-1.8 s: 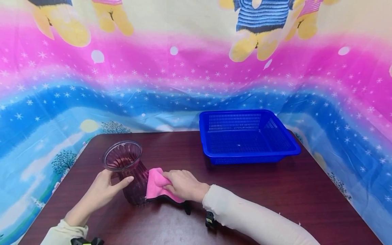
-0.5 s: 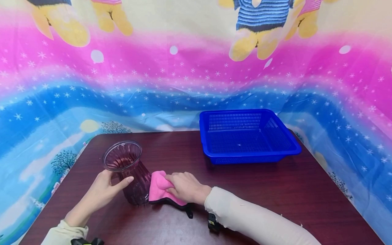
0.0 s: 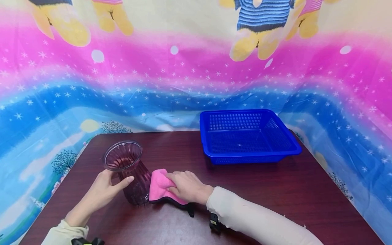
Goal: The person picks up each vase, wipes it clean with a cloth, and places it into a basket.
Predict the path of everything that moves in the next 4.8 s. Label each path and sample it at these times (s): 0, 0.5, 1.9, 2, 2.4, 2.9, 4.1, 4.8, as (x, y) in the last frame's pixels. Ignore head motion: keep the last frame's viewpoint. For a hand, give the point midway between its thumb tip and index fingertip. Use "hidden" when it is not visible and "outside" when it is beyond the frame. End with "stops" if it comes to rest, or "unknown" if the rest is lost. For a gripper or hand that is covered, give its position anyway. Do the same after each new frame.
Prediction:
pink cloth with black edge: (162, 186) (161, 183) (154, 169) (154, 168) (150, 167) (150, 168) (150, 173) (153, 176)
right hand: (167, 184) (166, 181) (162, 169) (161, 168) (158, 167) (156, 167) (156, 173) (159, 176)

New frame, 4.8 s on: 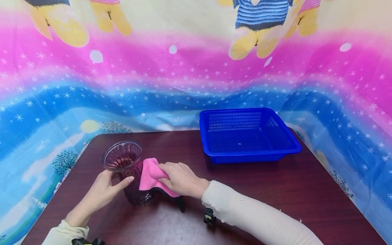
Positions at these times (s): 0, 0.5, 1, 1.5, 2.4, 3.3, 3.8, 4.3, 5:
pink cloth with black edge: (153, 176) (155, 178) (158, 181) (159, 182) (162, 186) stops
right hand: (159, 176) (162, 179) (165, 182) (165, 182) (167, 185) (166, 186) (167, 187) stops

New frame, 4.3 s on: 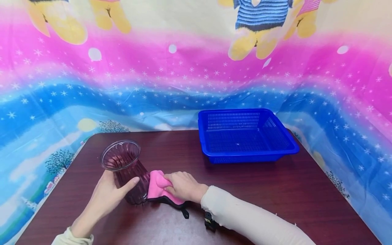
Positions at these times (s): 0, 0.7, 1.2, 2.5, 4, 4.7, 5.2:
pink cloth with black edge: (160, 186) (160, 187) (160, 187) (160, 187) (153, 177) (148, 171) (147, 170)
right hand: (166, 187) (168, 188) (168, 188) (167, 189) (158, 175) (153, 170) (152, 168)

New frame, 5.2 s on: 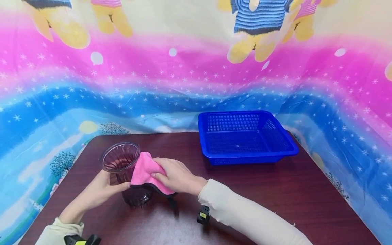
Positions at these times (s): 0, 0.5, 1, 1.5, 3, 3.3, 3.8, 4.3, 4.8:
pink cloth with black edge: (148, 171) (149, 173) (152, 178) (156, 183) (158, 187) (157, 185) (152, 179) (147, 172) (146, 172)
right hand: (152, 170) (153, 173) (156, 177) (161, 184) (163, 187) (161, 184) (157, 178) (154, 174) (151, 172)

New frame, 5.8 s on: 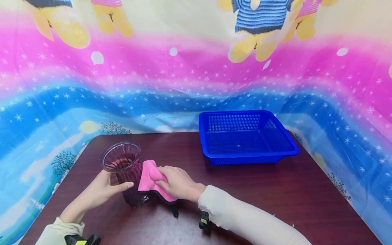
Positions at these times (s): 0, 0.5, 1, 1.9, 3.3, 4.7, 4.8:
pink cloth with black edge: (153, 179) (156, 184) (158, 186) (158, 186) (146, 172) (154, 181) (155, 182)
right hand: (157, 179) (161, 184) (165, 188) (164, 188) (152, 172) (160, 182) (160, 184)

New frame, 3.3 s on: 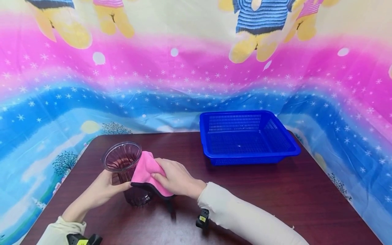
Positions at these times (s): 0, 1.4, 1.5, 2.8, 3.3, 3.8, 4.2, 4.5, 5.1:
pink cloth with black edge: (148, 172) (155, 181) (156, 182) (160, 187) (159, 186) (156, 181) (153, 177) (150, 174) (147, 171)
right hand: (153, 171) (161, 182) (161, 183) (167, 189) (165, 187) (162, 182) (158, 177) (156, 173) (153, 171)

